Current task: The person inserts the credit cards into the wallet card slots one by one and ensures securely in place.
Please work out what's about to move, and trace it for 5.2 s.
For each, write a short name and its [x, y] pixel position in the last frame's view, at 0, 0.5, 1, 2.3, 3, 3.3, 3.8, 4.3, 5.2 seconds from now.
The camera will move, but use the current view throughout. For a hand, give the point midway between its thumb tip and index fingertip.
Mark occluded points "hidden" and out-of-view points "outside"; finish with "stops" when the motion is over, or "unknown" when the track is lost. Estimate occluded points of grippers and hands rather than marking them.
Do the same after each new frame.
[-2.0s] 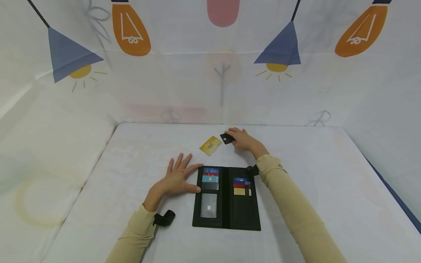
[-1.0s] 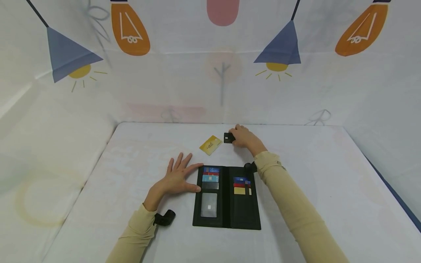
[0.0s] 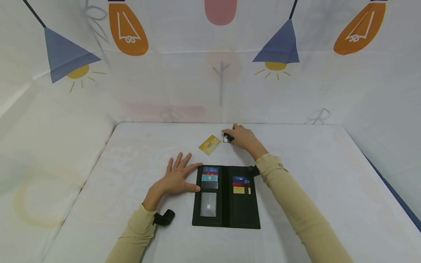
black credit card: [229, 138] [234, 138] [243, 136] [242, 157] [242, 164] [243, 165] [242, 164] [241, 163] [241, 169]
right hand: [228, 136] [235, 132] [244, 130] [247, 151] [249, 161] [249, 162] [248, 159] [244, 164] [243, 171]

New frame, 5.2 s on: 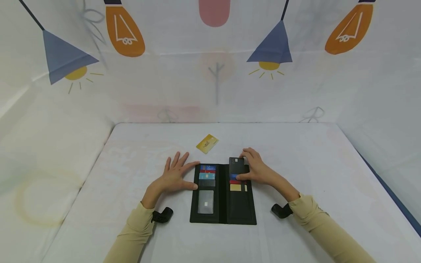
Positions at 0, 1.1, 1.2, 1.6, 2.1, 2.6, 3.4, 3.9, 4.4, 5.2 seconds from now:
right hand: [239, 169] [240, 177] [240, 177] [239, 176] [229, 163] [217, 147] [207, 141] [206, 143] [210, 144] [211, 139]

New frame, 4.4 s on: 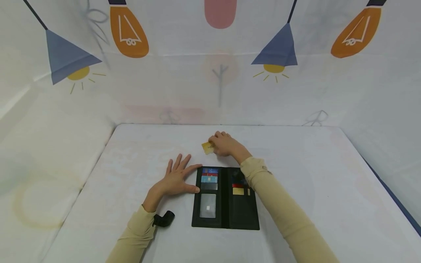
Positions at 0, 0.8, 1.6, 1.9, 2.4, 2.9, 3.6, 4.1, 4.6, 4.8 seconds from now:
gold credit card: [209, 148] [213, 144] [220, 143] [225, 142] [240, 140] [247, 149] [245, 162] [243, 164] stops
right hand: [212, 146] [214, 142] [221, 140] [226, 138] [242, 135] [251, 143] [250, 158] [249, 160] stops

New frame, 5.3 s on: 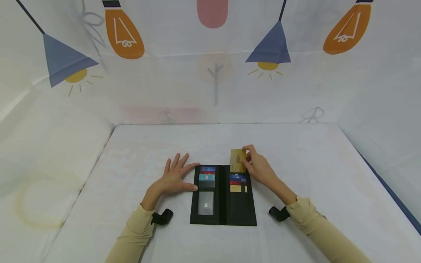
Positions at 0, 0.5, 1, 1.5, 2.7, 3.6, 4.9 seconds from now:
gold credit card: [238, 161] [238, 162] [238, 164] [238, 166] [238, 171] [238, 171] [238, 174]
right hand: [244, 156] [244, 159] [243, 163] [240, 174] [240, 181] [240, 180] [238, 202]

